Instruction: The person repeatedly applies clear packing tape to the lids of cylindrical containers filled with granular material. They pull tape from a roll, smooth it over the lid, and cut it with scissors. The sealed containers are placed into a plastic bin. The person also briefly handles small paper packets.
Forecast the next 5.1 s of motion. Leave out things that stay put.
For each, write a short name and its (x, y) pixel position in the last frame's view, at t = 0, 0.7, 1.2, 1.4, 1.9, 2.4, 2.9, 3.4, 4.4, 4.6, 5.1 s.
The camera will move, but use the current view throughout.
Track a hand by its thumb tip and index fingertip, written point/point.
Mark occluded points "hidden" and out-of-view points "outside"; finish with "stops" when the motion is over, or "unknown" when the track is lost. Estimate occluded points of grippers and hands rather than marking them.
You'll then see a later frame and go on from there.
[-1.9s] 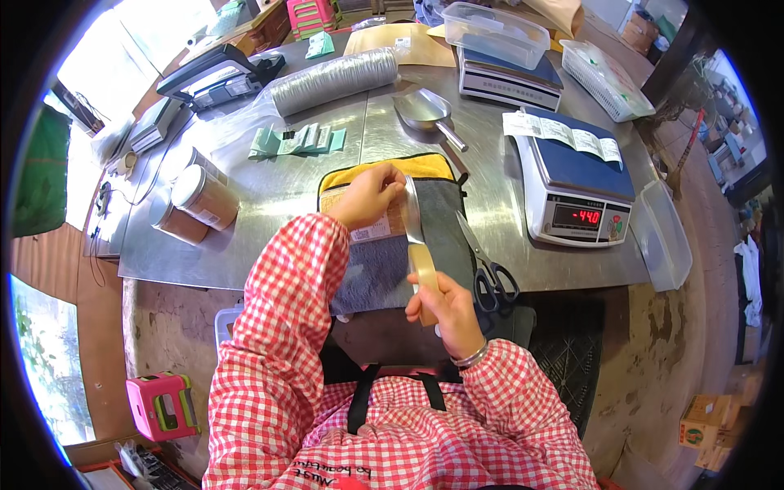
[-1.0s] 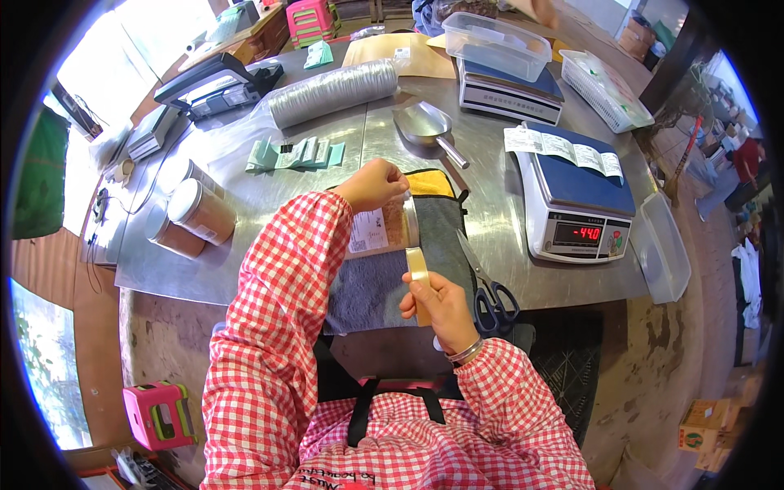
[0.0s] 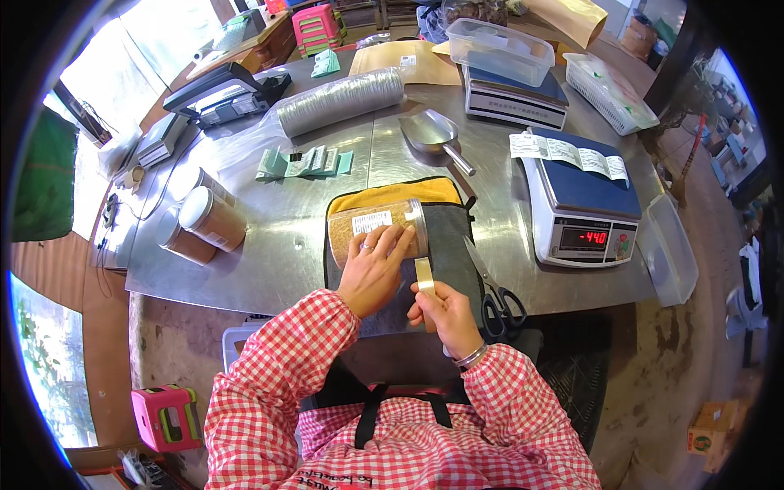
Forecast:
clear jar of yellow granules with silver lid: (376, 233) (376, 229) (390, 275) (385, 273) (375, 248) (376, 231) (370, 216) (389, 266) (375, 244) (377, 238) (384, 225)
roll of clear tape: (425, 289) (426, 294) (447, 332) (451, 349) (438, 301) (433, 294) (423, 273) (437, 299) (431, 287) stops
left hand: (392, 265)/(410, 229) (403, 248)/(411, 194) (408, 295)/(404, 239) (404, 291)/(403, 241) (409, 273)/(394, 220) (401, 255)/(385, 206) (390, 238)/(390, 183) (400, 292)/(400, 231) (402, 267)/(391, 216) (395, 268)/(388, 205) (395, 249)/(383, 202)
right hand: (418, 293)/(410, 291) (418, 291)/(411, 290) (442, 349)/(432, 339) (444, 356)/(439, 355) (435, 314)/(427, 307) (425, 295)/(423, 301) (416, 276)/(411, 271) (442, 293)/(427, 288) (433, 291)/(425, 279) (433, 279)/(423, 280) (427, 278)/(419, 284)

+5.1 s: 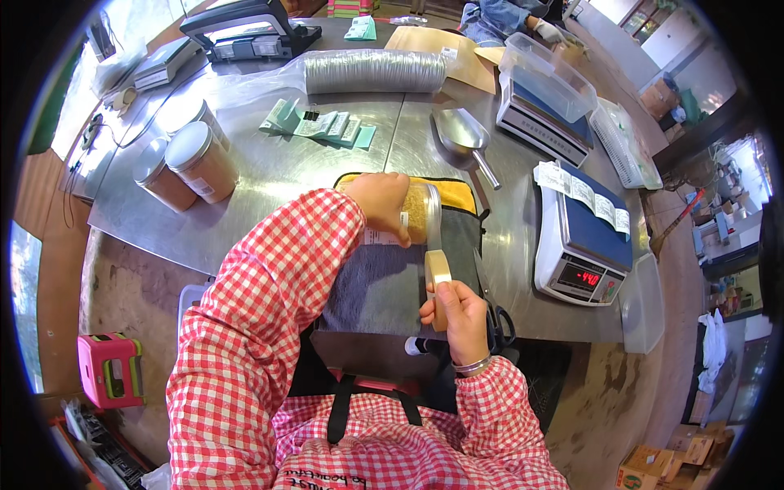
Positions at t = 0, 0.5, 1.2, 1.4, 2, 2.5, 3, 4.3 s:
clear jar of yellow granules with silver lid: (394, 214) (389, 206) (388, 202) (387, 201) (387, 198) (390, 188) (386, 260) (384, 235)
roll of clear tape: (439, 288) (458, 256) (430, 299) (453, 262) (431, 296) (441, 274) (452, 327) (440, 321)
left hand: (403, 243)/(399, 190) (407, 234)/(416, 184) (402, 227)/(415, 172) (400, 218)/(414, 172) (401, 224)/(412, 170) (400, 211)/(421, 163) (394, 282)/(404, 225) (404, 261)/(410, 202)
right hand: (441, 285)/(427, 288) (481, 246)/(451, 235) (433, 299)/(420, 287) (471, 252)/(445, 243) (435, 289)/(421, 284) (442, 277)/(432, 266) (456, 333)/(440, 313) (444, 318)/(430, 311)

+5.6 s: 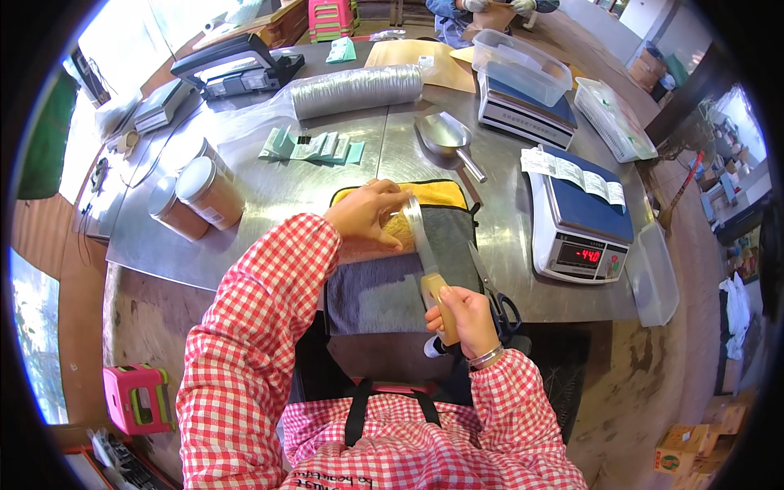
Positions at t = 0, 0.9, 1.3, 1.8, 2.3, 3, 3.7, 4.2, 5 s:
clear jar of yellow granules with silver lid: (376, 232) (370, 260) (370, 260) (370, 260) (370, 260) (370, 260) (369, 263) (370, 261) (356, 246)
roll of clear tape: (440, 307) (393, 344) (379, 352) (382, 355) (386, 355) (377, 376) (378, 389) (385, 390) (486, 357)
dark-handled scissors: (494, 295) (494, 295) (492, 293) (518, 298) (446, 324) (478, 326) (504, 294) stops
left hand: (393, 246)/(411, 194) (374, 308)/(399, 300) (382, 324)/(395, 301) (385, 326)/(397, 303) (388, 329)/(398, 303) (382, 352)/(408, 330) (380, 369)/(406, 344) (383, 369)/(408, 335) (395, 268)/(412, 244)
right hand: (443, 288)/(431, 299) (386, 353)/(387, 342) (485, 315)/(492, 297) (507, 331)/(523, 293) (450, 349)/(445, 324) (476, 341)/(467, 318) (405, 287)/(401, 255) (397, 298)/(392, 256) (479, 376)/(469, 373)

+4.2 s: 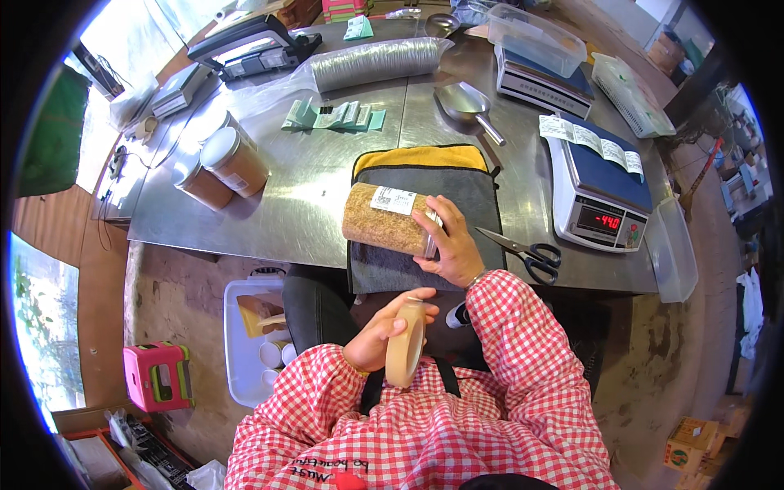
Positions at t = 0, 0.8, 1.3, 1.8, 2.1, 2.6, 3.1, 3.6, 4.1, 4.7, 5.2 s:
clear jar of yellow granules with silver lid: (392, 219) (379, 206) (294, 211) (225, 369) (243, 357) (273, 336) (296, 326) (307, 333) (306, 333) (305, 331) (276, 381)
roll of clear tape: (405, 344) (507, 316) (451, 325) (391, 338) (383, 336) (369, 334) (370, 333) (371, 333) (377, 332) (396, 338) (386, 340)
left hand: (404, 320)/(430, 290) (417, 228)/(434, 204) (285, 227)/(262, 169) (231, 379)/(202, 374) (253, 364)/(225, 358) (279, 344)/(253, 338) (312, 332)/(286, 315) (319, 337)/(295, 327) (299, 364)/(284, 358) (317, 338)/(298, 319) (289, 391)/(261, 380)
right hand: (419, 257)/(414, 212) (500, 334)/(490, 333) (448, 348)/(446, 346) (393, 358)/(396, 359) (382, 356)/(387, 358) (368, 353)/(374, 355) (367, 349)/(374, 352) (369, 348)/(374, 352) (375, 347)/(379, 351) (395, 354)/(399, 356) (383, 354)/(387, 356)

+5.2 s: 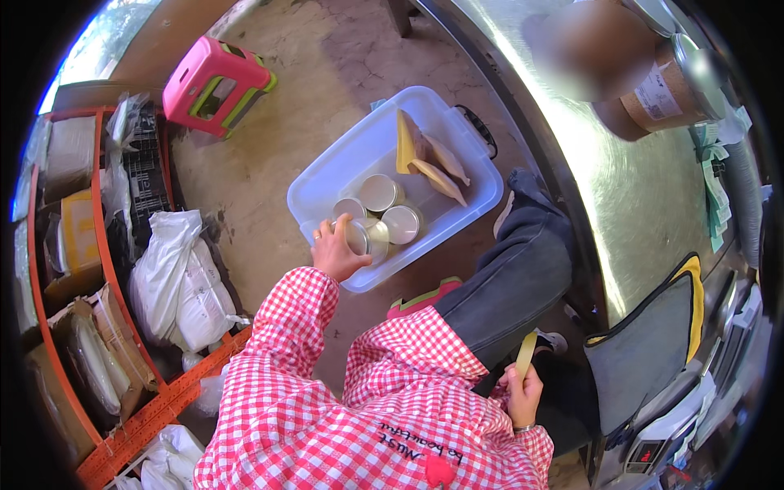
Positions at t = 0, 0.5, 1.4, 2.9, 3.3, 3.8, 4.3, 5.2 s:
clear jar of yellow granules with silver lid: (365, 239) (402, 228) stops
roll of clear tape: (524, 360) (520, 356) (515, 345) (547, 398) (579, 440) (592, 468) (651, 396) (646, 409)
clear jar of yellow granules with silver lid: (668, 89) (668, 89) (656, 79) (649, 315) (632, 337) (576, 438) (574, 413) (558, 457)
left hand: (366, 260)/(347, 217) (411, 195)/(376, 147) (669, 87)/(664, 40) (622, 332)/(663, 273) (618, 365)/(659, 306) (546, 464)/(600, 392) (577, 409)/(601, 376) (538, 477)/(587, 429)
right hand: (511, 369)/(507, 368) (505, 368)/(504, 362) (503, 351)/(500, 349) (556, 404)/(544, 402) (568, 446)/(578, 430) (579, 484)/(607, 449) (627, 394)/(637, 399) outside/(611, 454)

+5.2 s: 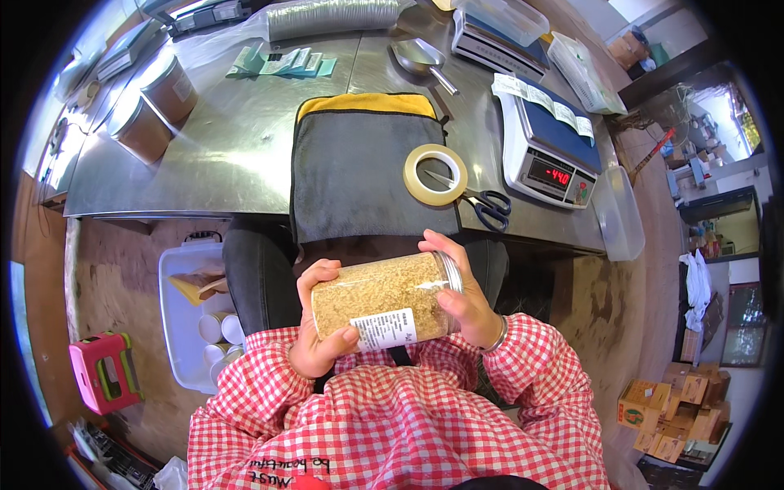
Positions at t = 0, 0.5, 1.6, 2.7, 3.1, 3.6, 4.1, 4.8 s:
clear jar of yellow granules with silver lid: (385, 303) (405, 346) (406, 327) (405, 331) (402, 314) (403, 332) (397, 311) (340, 150)
left hand: (353, 335)/(330, 263) (365, 332)/(370, 309) (343, 290)/(373, 281) (362, 315)/(367, 304) (343, 294)/(360, 270) (365, 314)/(366, 287) (351, 296)/(358, 271) (309, 132)/(298, 131)
right hand: (440, 299)/(431, 233) (456, 312)/(436, 285) (461, 342)/(458, 287) (447, 296)/(434, 282) (451, 301)/(447, 269) (443, 359)/(448, 302) (441, 328)/(446, 276) (406, 203)/(420, 182)

